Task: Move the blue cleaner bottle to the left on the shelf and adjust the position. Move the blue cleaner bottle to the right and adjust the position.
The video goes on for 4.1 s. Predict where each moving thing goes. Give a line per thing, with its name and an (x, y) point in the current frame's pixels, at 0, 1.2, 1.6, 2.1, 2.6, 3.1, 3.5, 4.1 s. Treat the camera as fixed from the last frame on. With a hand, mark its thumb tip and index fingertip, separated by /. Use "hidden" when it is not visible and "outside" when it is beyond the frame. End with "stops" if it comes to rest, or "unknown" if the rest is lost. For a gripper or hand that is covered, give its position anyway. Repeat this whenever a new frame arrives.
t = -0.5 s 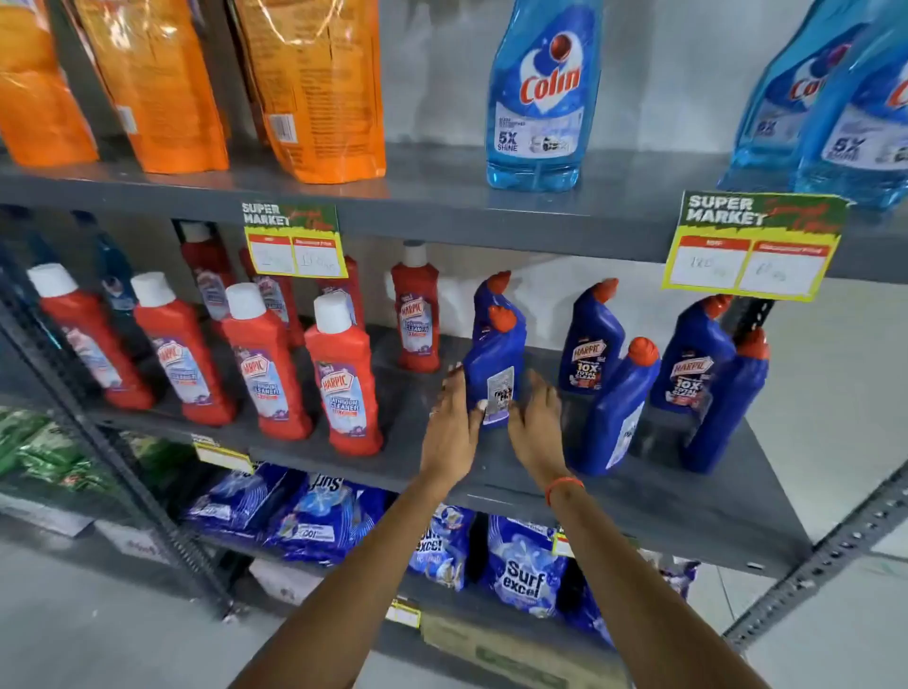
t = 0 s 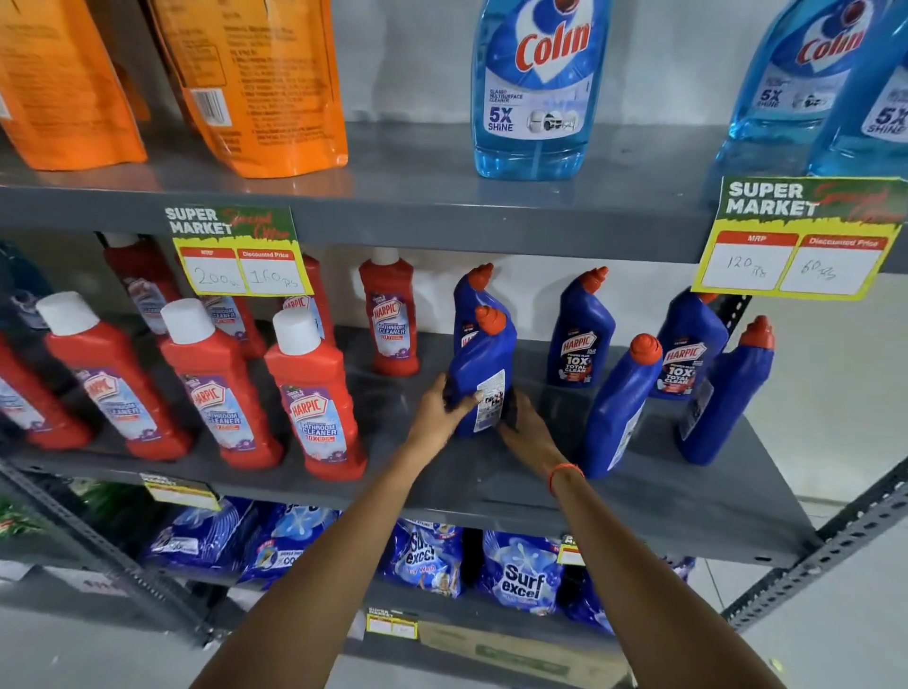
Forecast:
blue Harpic cleaner bottle: (482, 374) (469, 382) (474, 382) (469, 391) stops
blue Harpic cleaner bottle: (619, 409) (619, 409) (619, 409) (619, 409) (619, 409) (615, 401) (630, 373) (612, 394)
left hand: (478, 395)/(463, 374) (477, 372)/(468, 359) (475, 373)/(470, 353) (467, 382)/(463, 356) (498, 386)/(449, 335) (632, 413)/(605, 387) (657, 374)/(616, 344) (620, 393)/(609, 368)
right hand: (494, 420)/(501, 392) (465, 435)/(493, 402) (471, 435)/(490, 398) (465, 445)/(488, 415) (516, 434)/(531, 400) (611, 460)/(620, 431) (621, 438)/(634, 406) (604, 446)/(622, 419)

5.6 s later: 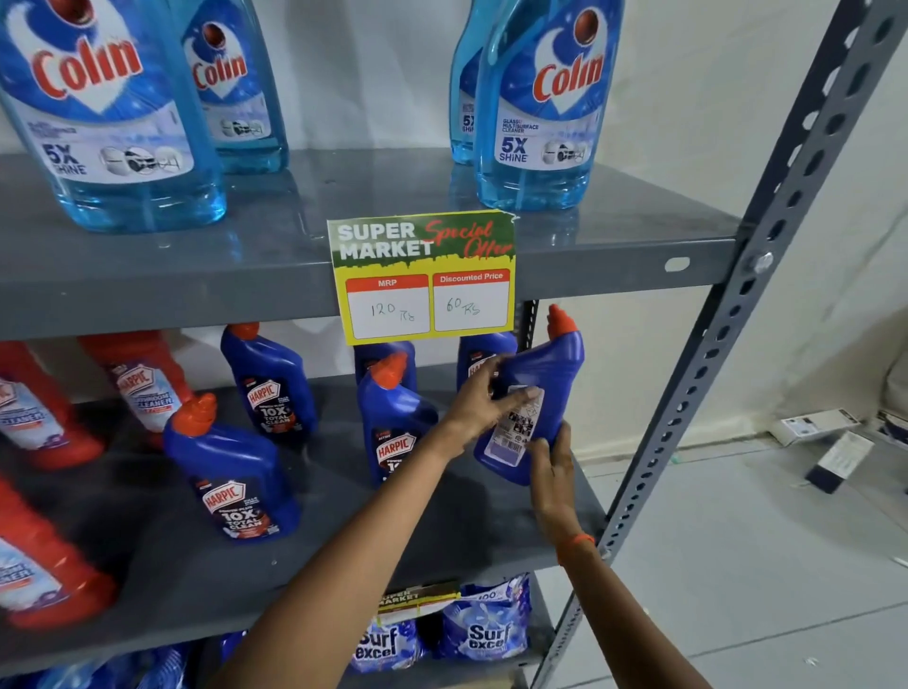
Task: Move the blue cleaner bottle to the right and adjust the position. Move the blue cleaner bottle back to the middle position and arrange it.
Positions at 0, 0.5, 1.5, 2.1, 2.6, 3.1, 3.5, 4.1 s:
blue Harpic cleaner bottle: (396, 426) (396, 426) (396, 426) (396, 426) (396, 426) (396, 426) (405, 425) (404, 481)
blue Harpic cleaner bottle: (531, 401) (535, 389) (514, 407) (531, 455) (531, 454) (537, 458) stops
left hand: (537, 388)/(525, 367) (515, 365)/(523, 367) (511, 447)/(497, 427) (520, 506)/(498, 474) (531, 507)/(504, 468) (411, 453)/(368, 419) (397, 462)/(387, 448) (394, 525)/(381, 503)
right hand: (536, 438)/(542, 417) (517, 439)/(530, 395) (535, 451)/(528, 424) (559, 510)/(546, 476) (560, 505)/(554, 471) (463, 451)/(470, 395) (427, 445)/(430, 436) (428, 506)/(422, 495)

